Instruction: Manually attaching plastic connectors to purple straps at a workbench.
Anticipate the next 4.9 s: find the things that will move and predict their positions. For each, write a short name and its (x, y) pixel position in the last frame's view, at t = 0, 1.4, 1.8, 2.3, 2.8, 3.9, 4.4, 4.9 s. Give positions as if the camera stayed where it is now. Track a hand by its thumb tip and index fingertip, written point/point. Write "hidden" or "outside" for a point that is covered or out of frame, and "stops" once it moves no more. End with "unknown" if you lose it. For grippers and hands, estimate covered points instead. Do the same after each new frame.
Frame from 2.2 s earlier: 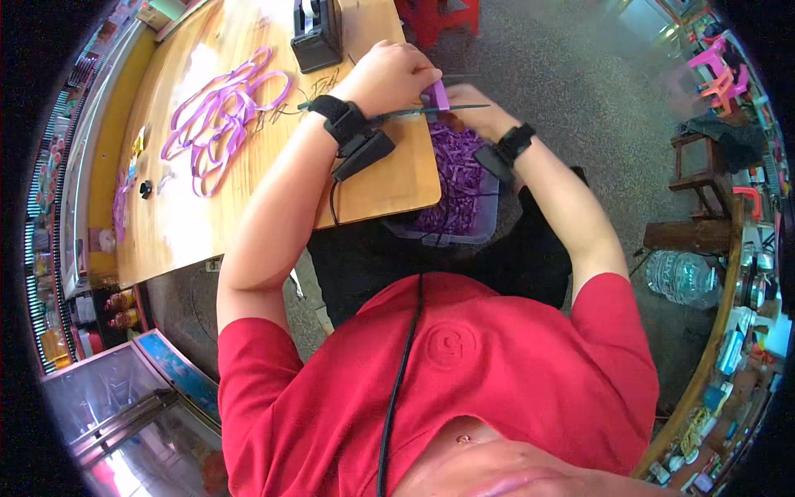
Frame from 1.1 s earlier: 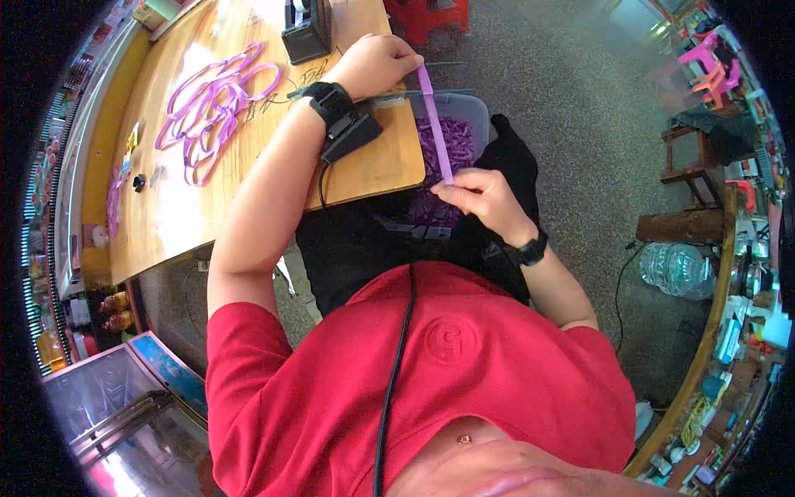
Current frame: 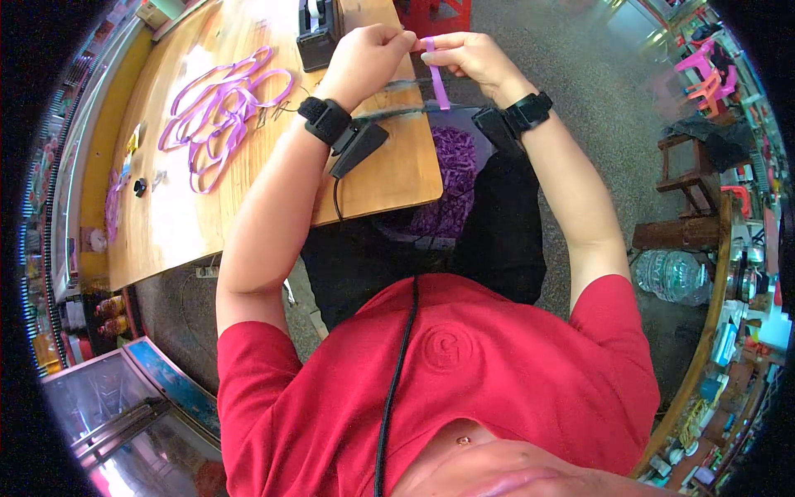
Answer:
purple lanyard strap: (439, 82) (440, 94) (439, 92) (445, 99) (450, 93) (441, 93) stops
piece of clear tape: hidden hidden hidden hidden (323, 6) (404, 43) (442, 84) (442, 90)
left hand: (411, 37)/(409, 45) (434, 74)/(423, 75) (448, 101)/(435, 120) (451, 108)/(443, 135) (457, 115)/(451, 144) (457, 119)/(443, 142) (453, 118)/(445, 136) (452, 118)/(450, 129)
right hand: (424, 56)/(417, 46) (444, 116)/(434, 126) (449, 116)/(441, 128) (339, 20)/(347, 29) (321, 7)/(325, 9) (404, 44)/(415, 52) (450, 90)/(457, 87) (449, 92)/(461, 88)

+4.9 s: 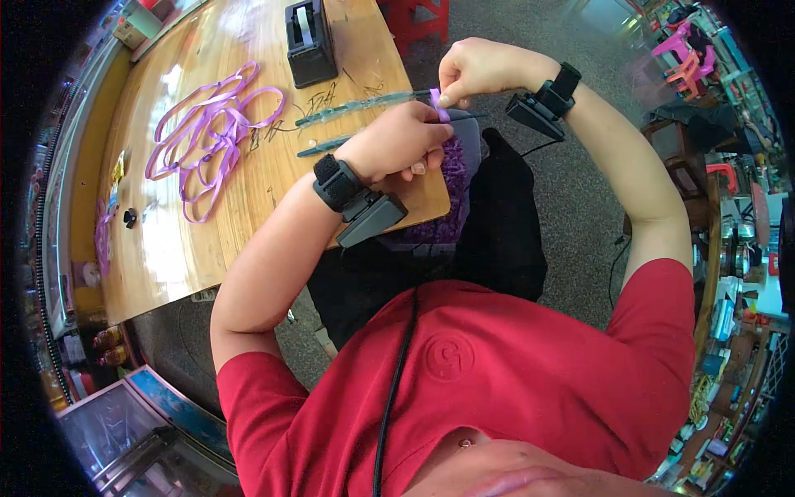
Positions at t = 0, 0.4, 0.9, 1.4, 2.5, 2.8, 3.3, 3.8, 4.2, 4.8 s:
purple lanyard strap: (440, 106) (439, 108) (443, 114) (439, 106) (435, 109) (435, 108) (437, 108) (435, 107) (469, 109) hidden
left hand: (451, 131)/(449, 141) (449, 131)/(446, 138) (449, 129)/(447, 137) (449, 131)/(447, 136) (445, 128)/(447, 143) (446, 131)/(447, 134) (444, 130)/(444, 131) (448, 129)/(447, 132) (433, 113)/(436, 109) (290, 94)/(293, 89)
right hand: (445, 102)/(456, 98) (446, 101)/(449, 89) (445, 102)/(434, 109) (485, 91)/(463, 88) (430, 104)/(421, 116) (430, 104)/(423, 114) (446, 79)/(427, 106) (447, 99)/(426, 108) (465, 91)/(466, 102) (487, 120)/(486, 111)

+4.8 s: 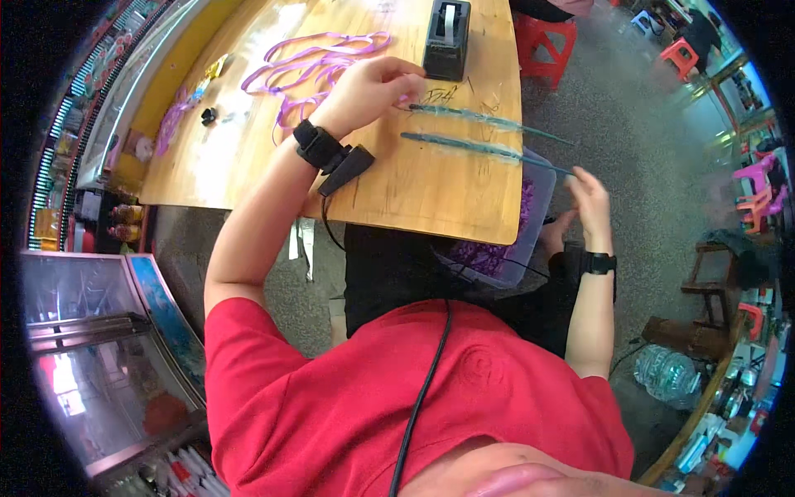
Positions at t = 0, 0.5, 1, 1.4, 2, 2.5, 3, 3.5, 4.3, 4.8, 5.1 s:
purple lanyard strap: hidden (374, 87) (388, 64) (593, 181) (660, 195) (591, 193) (585, 179) (592, 200) (548, 161) (531, 157) (523, 172)
left hand: (416, 79)/(419, 76) (492, 191)/(494, 186) (486, 190)/(485, 189) (503, 163)/(518, 161) (588, 176)/(589, 185) (576, 156)/(575, 175) (573, 168)/(569, 188) (554, 227)/(560, 221) (545, 162)/(542, 160) (528, 138)/(543, 128) (524, 137)/(541, 126)
right hand: (570, 180)/(572, 172) (441, 96)/(437, 86) outside (640, 146)/(622, 135) (683, 205)/(673, 202) (593, 199)/(601, 175) (588, 197)/(585, 183) (612, 183)/(611, 166) (550, 140)/(541, 128) (533, 147)/(525, 139) (511, 195)/(505, 191)

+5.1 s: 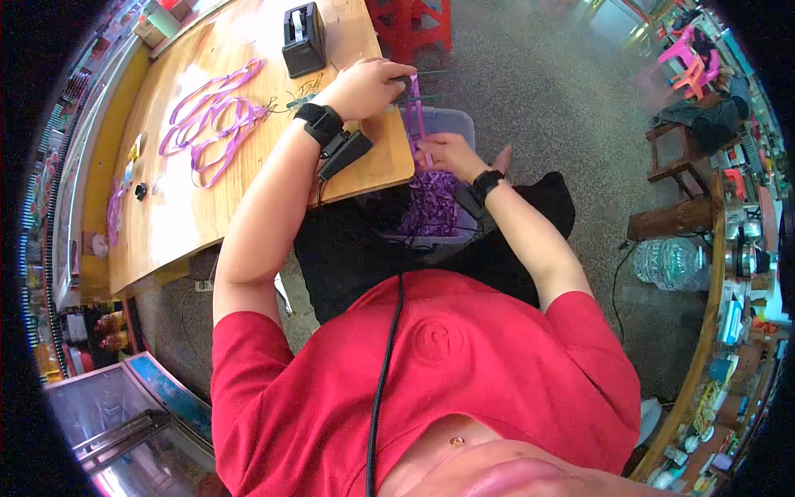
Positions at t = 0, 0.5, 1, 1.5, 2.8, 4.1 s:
purple lanyard strap: (419, 118) (423, 144) (436, 168) (432, 169) (432, 163) (445, 168)
left hand: (398, 85)/(411, 69) (395, 85)/(408, 71) (441, 210)/(443, 205) (447, 224)/(442, 223) (445, 228)/(440, 228) (460, 271)/(461, 260)
right hand: (422, 146)/(417, 146) (435, 216)/(436, 224) (449, 255)/(454, 265) (447, 255)/(447, 264) (420, 102)/(416, 108) (452, 155)/(440, 138)

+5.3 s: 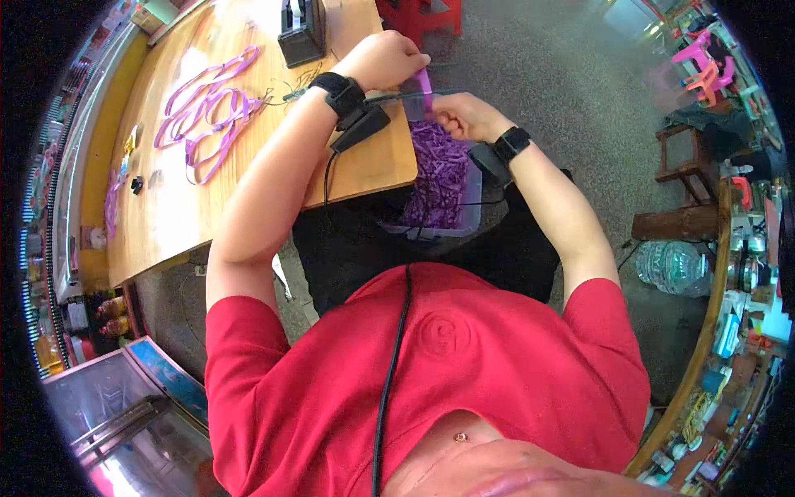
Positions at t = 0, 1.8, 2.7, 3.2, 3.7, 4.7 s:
purple lanyard strap: (425, 89) (434, 125) (426, 64) (432, 74) (428, 83) (423, 77)
left hand: (426, 62)/(410, 63) (428, 64)/(413, 65) (395, 17)/(399, 33) (424, 60)/(411, 62) (423, 62)/(414, 65) (424, 89)/(407, 106)
right hand: (430, 106)/(428, 117) (443, 196)/(438, 187) (416, 39)/(413, 25) (426, 55)/(420, 52) (433, 96)/(424, 89) (433, 101)/(427, 107)

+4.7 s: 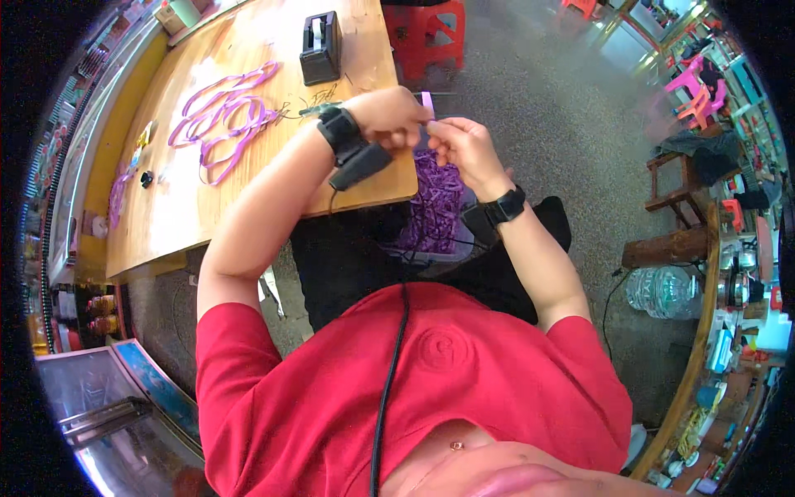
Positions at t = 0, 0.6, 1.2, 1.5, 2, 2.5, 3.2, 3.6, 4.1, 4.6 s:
piece of clear tape: hidden hidden (322, 31) (319, 32) (336, 78) (426, 89) (431, 105) hidden hidden hidden
left hand: (427, 116)/(412, 131) (441, 126)/(431, 141) (446, 128)/(432, 154) (443, 130)/(435, 153) (454, 124)/(443, 146) (437, 130)/(430, 142) (437, 130)/(434, 140) (436, 129)/(435, 137) (433, 127)/(429, 140) (429, 128)/(425, 143)
right hand: (435, 128)/(429, 133) (354, 38)/(359, 48) (325, 38)/(331, 44) (324, 33)/(330, 41) (337, 77)/(345, 83) (426, 89)/(435, 94) (435, 107)/(450, 103) (434, 106)/(436, 100) (431, 109)/(422, 111) (449, 102)/(423, 112)

